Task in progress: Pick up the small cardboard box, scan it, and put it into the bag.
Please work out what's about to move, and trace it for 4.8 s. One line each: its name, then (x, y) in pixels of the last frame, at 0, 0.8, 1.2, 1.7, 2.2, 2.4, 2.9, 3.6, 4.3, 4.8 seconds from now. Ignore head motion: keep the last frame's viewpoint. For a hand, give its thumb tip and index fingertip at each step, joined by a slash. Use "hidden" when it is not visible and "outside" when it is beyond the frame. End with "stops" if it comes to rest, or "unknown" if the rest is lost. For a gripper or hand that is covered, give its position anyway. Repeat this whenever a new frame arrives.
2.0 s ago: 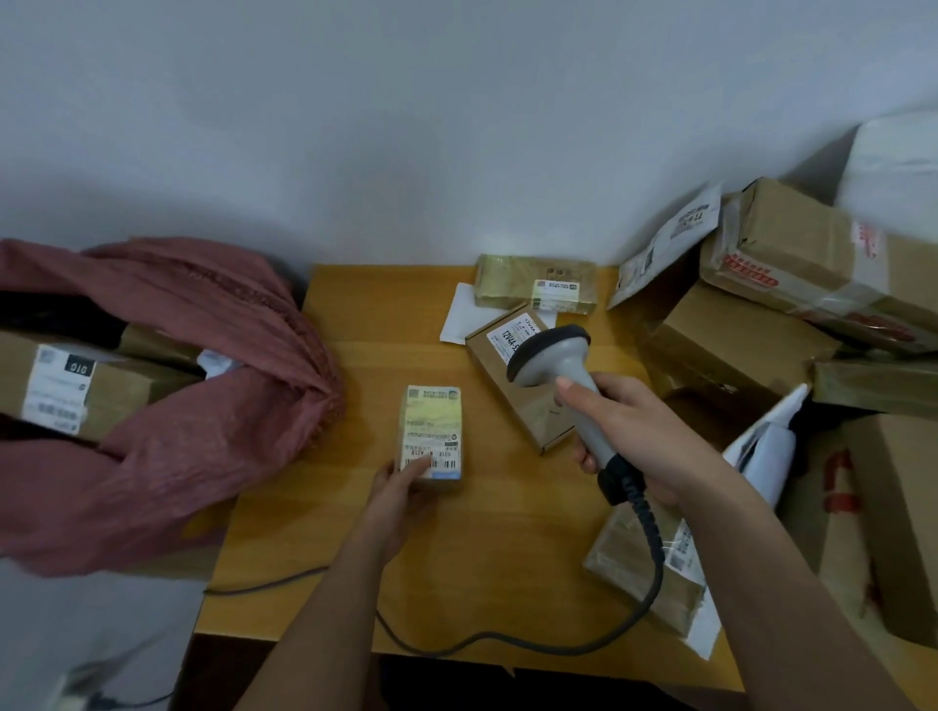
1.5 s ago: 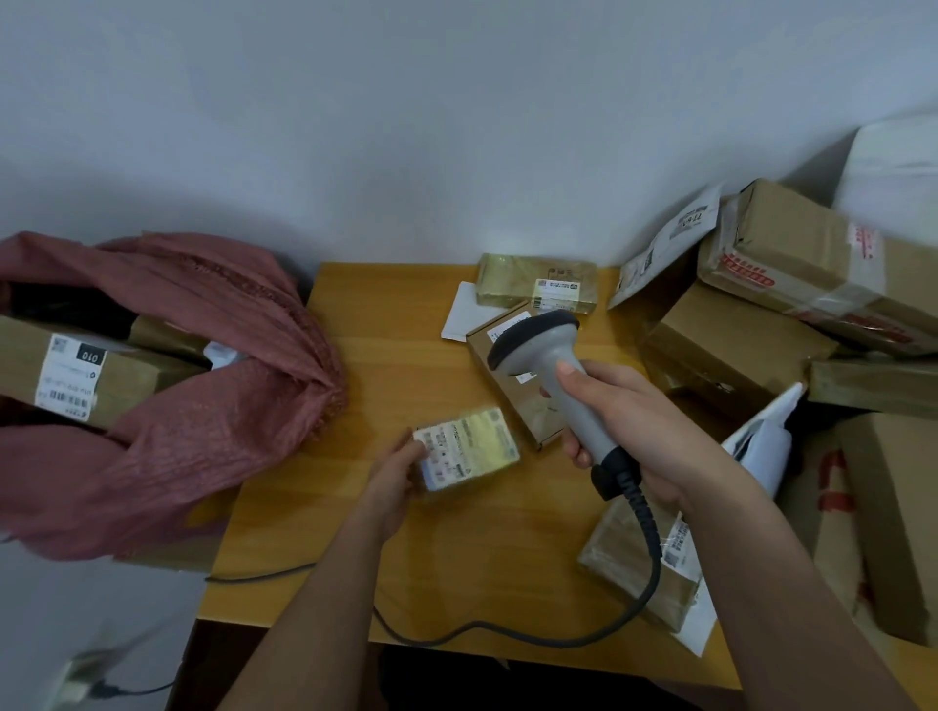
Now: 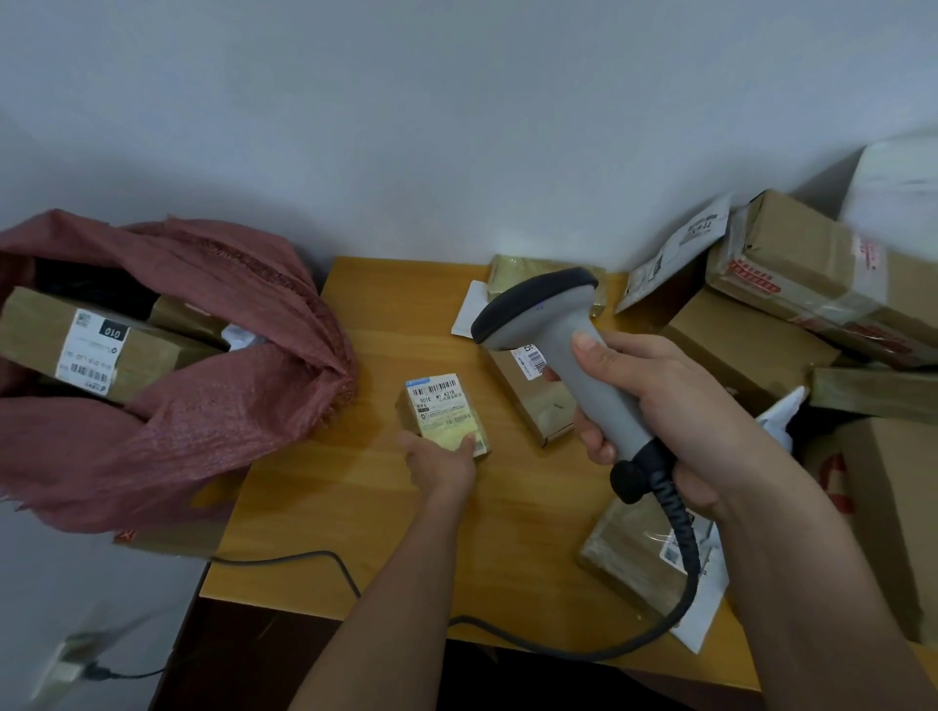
grey barcode scanner: (575, 356) (455, 329) (378, 319) (365, 318) (439, 320) (496, 314) (675, 346) (632, 359) (624, 364) (561, 378)
small box with yellow label: (444, 415) (160, 303) (70, 286) (105, 291) (153, 290) (150, 290) (158, 289) stops
brown cardboard box with white labels: (538, 381) (538, 381) (538, 381) (538, 381) (538, 381) (538, 381) (538, 381) (485, 396) (439, 402) (430, 422)
left hand: (469, 436)/(427, 438) (196, 317)/(127, 340) (80, 280)/(57, 320) (147, 289)/(115, 309) (189, 298)/(170, 315) (207, 295)/(189, 311) (527, 407)/(530, 372) (537, 455)/(463, 423) (418, 457)/(436, 441) (450, 468)/(418, 465)
right hand: (568, 339)/(538, 372) (425, 312)/(425, 340) (349, 308)/(356, 338) (334, 306)/(346, 334) (410, 310)/(416, 329) (468, 300)/(470, 321) (649, 326)/(638, 351) (608, 343)/(600, 362) (599, 350)/(591, 369) (550, 352)/(533, 381)

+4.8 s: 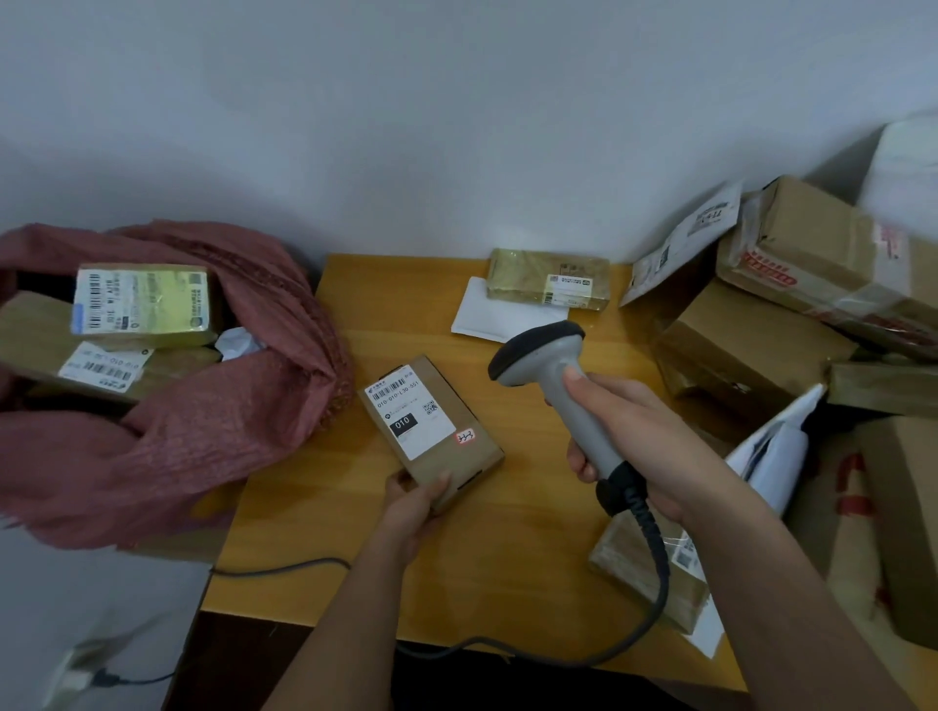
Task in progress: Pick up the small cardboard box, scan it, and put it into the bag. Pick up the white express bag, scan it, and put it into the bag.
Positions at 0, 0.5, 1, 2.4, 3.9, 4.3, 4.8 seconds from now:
grey barcode scanner: (567, 388) (529, 379) (530, 368) (172, 339) (258, 308) (510, 302) (645, 338)
brown cardboard box with white labels: (431, 430) (432, 434) (434, 432) (13, 390) (66, 405) (70, 430) (70, 430)
left hand: (453, 474)/(420, 470) (453, 472)/(419, 469) (457, 476)/(423, 466) (14, 415)/(27, 418) (92, 425)/outside (302, 342)/(272, 296) (499, 366)/(505, 321)
right hand: (556, 362)/(538, 390) (518, 367)/(498, 400) (523, 357)/(502, 396) (104, 364)/(180, 319) (215, 319)/(248, 297) (462, 296)/(499, 288) (606, 340)/(633, 323)

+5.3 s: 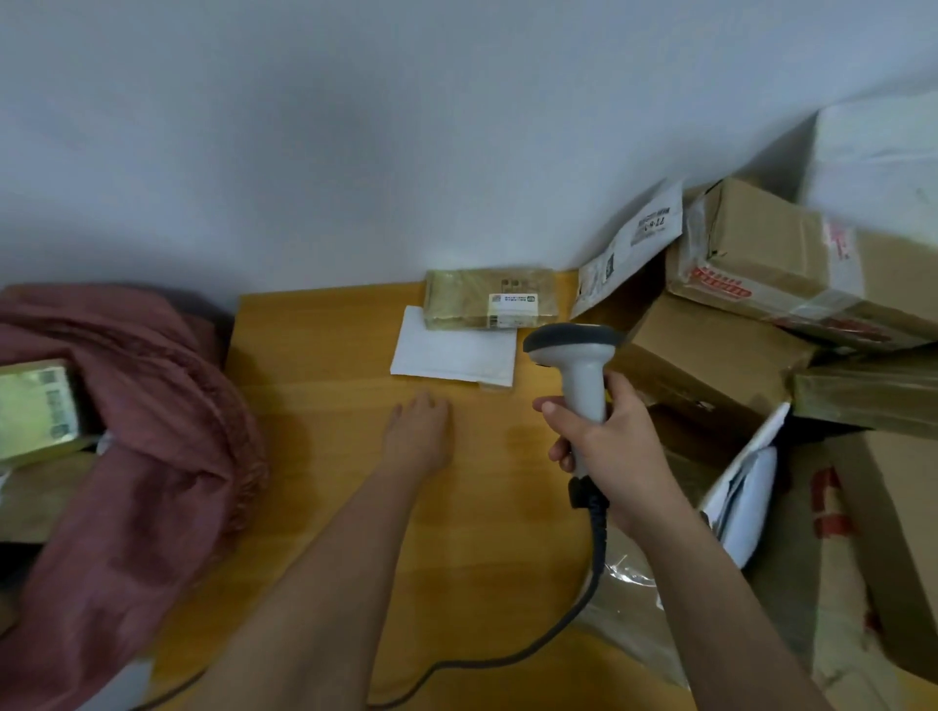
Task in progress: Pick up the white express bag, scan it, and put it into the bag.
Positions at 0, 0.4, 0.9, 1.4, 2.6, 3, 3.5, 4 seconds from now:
grey barcode scanner: (583, 391) (586, 413) (593, 441) (597, 443) (514, 508) (518, 510) (475, 519) (477, 507)
white express bag: (454, 350) (454, 350) (455, 367) (459, 391) (410, 522) (385, 514) (383, 522) (374, 531)
left hand: (436, 433)/(443, 402) (437, 404)/(436, 383) (418, 426)/(426, 380) (413, 413)/(424, 400) (413, 580)/(394, 551) (345, 516)/(315, 481) (379, 567)/(390, 561) (360, 556)/(318, 518)
right hand: (541, 398)/(564, 371) (547, 419)/(568, 394) (551, 450)/(571, 425) (558, 454)/(576, 427) (491, 492)/(484, 503) (495, 495)/(485, 507) (459, 493)/(446, 517) (460, 486)/(451, 505)

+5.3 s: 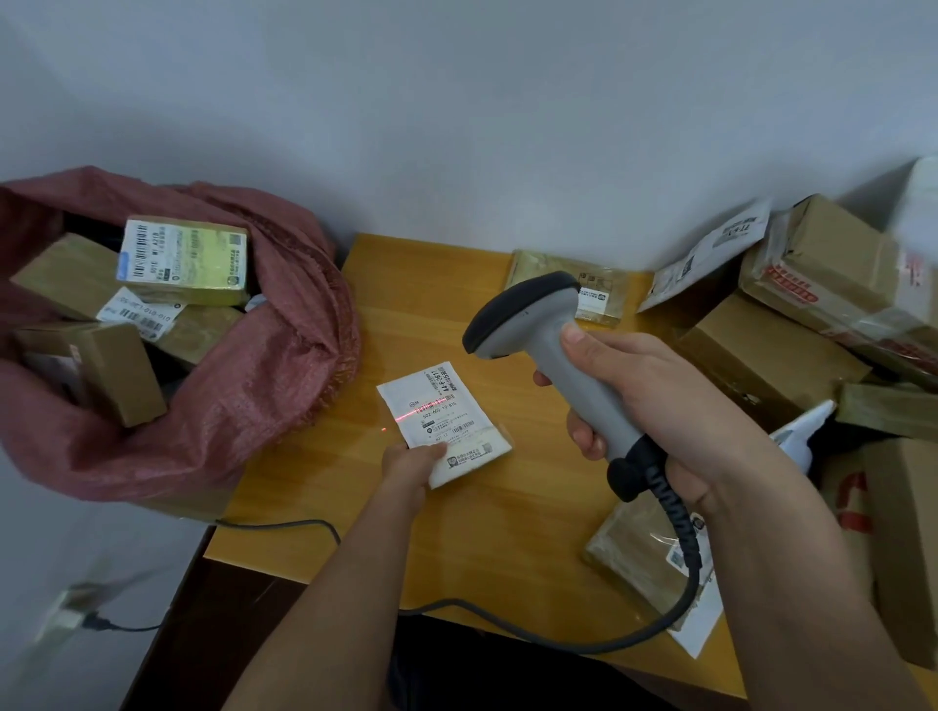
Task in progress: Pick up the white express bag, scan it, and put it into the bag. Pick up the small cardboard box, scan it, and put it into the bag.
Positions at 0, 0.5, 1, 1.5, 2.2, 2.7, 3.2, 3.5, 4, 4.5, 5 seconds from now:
grey barcode scanner: (564, 356) (498, 321) (334, 287) (337, 257) (648, 274) (674, 290) (640, 321) (594, 314) (520, 326) (531, 346) (548, 345)
white express bag: (443, 424) (417, 370) (102, 284) (98, 274) stops
flat tape-wrapped cardboard box: (572, 281) (572, 281) (572, 281) (572, 281) (572, 281) (555, 304) (516, 347) (474, 347) (454, 362) (482, 413) (490, 418)
left hand: (449, 451)/(437, 443) (394, 408)/(387, 392) (58, 304)/(35, 310) (99, 264)/(69, 231) (498, 296)/(509, 267) (522, 346)/(517, 323) (492, 409)/(477, 344) (455, 390)/(458, 395) (449, 415)/(450, 424) (443, 406)/(405, 395) (432, 419)/(424, 424)
right hand: (552, 323)/(533, 373) (473, 292)/(464, 324) (298, 270)/(300, 293) (304, 236)/(311, 259) (629, 256)/(623, 266) (656, 277)/(650, 280) (623, 302)/(618, 308) (580, 291)/(569, 309) (515, 293)/(497, 329) (524, 315)/(508, 349) (539, 313)/(524, 348)

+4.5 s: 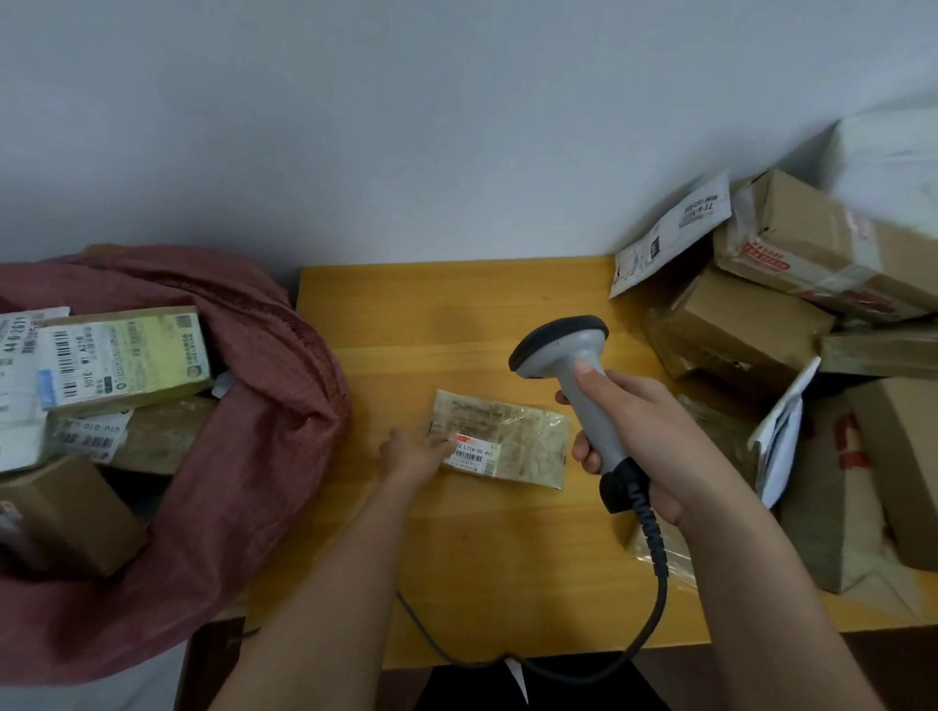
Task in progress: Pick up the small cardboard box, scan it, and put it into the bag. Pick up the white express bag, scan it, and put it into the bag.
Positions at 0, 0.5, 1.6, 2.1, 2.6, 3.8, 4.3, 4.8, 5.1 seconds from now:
grey barcode scanner: (583, 387) (600, 381) (663, 307) (662, 286) (415, 267) (859, 362) outside outside outside
flat tape-wrapped cardboard box: (498, 438) (507, 442) (461, 333) (452, 326) (273, 279) (3, 395) stops
white express bag: (781, 415) (781, 415) (781, 415) hidden hidden hidden (774, 421) (713, 397) (641, 431)
pale grey express bag: (781, 452) (781, 452) hidden hidden hidden hidden (763, 453) (707, 440) (595, 491)
left hand: (454, 440)/(407, 436) (445, 455)/(436, 461) (426, 381)/(413, 378) (412, 380)/(399, 374) (204, 371)/(184, 353) (452, 338)/(469, 330) (820, 443)/(737, 417) (693, 436)/(697, 452) (611, 492)/(615, 464)
right hand: (573, 357)/(554, 392) (587, 352)/(569, 386) (655, 269)/(619, 329) (656, 243)/(609, 312) (350, 211)/(366, 283) (830, 333)/(780, 362) outside outside outside/(928, 473)

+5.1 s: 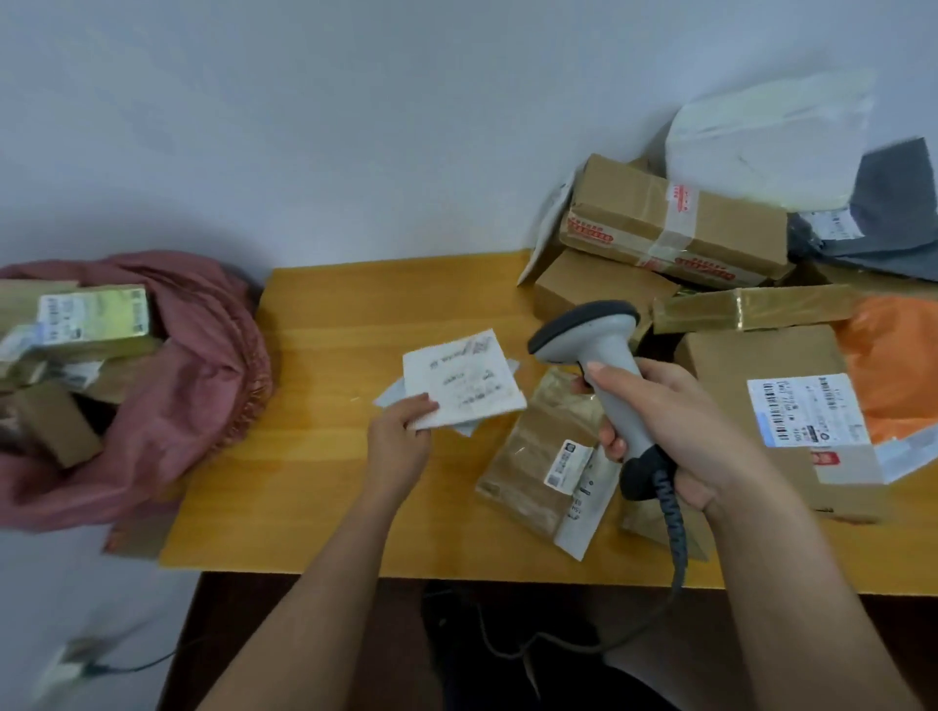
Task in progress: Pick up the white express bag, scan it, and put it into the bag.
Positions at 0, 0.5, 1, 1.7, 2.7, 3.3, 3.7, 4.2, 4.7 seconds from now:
grey barcode scanner: (610, 372) (528, 410) (520, 411) (458, 408) (367, 389) (355, 389) (355, 383) (265, 346) (181, 315)
white express bag: (463, 380) (439, 444) (393, 434) (380, 432) (373, 446) (380, 443) (380, 439) (229, 406) outside
left hand: (424, 426)/(434, 405) (430, 480)/(414, 479) (348, 425)/(341, 399) (385, 468)/(343, 464) (384, 488)/(375, 486) (385, 484)/(370, 478) (385, 480)/(372, 473) (249, 453)/(237, 448) (36, 409)/outside
right hand: (580, 361)/(574, 375) (511, 376)/(503, 414) (504, 382)/(496, 415) (438, 388)/(440, 419) (342, 373)/(359, 407) (331, 374)/(350, 407) (329, 361)/(342, 398) (242, 320)/(248, 353) (159, 288)/(165, 323)

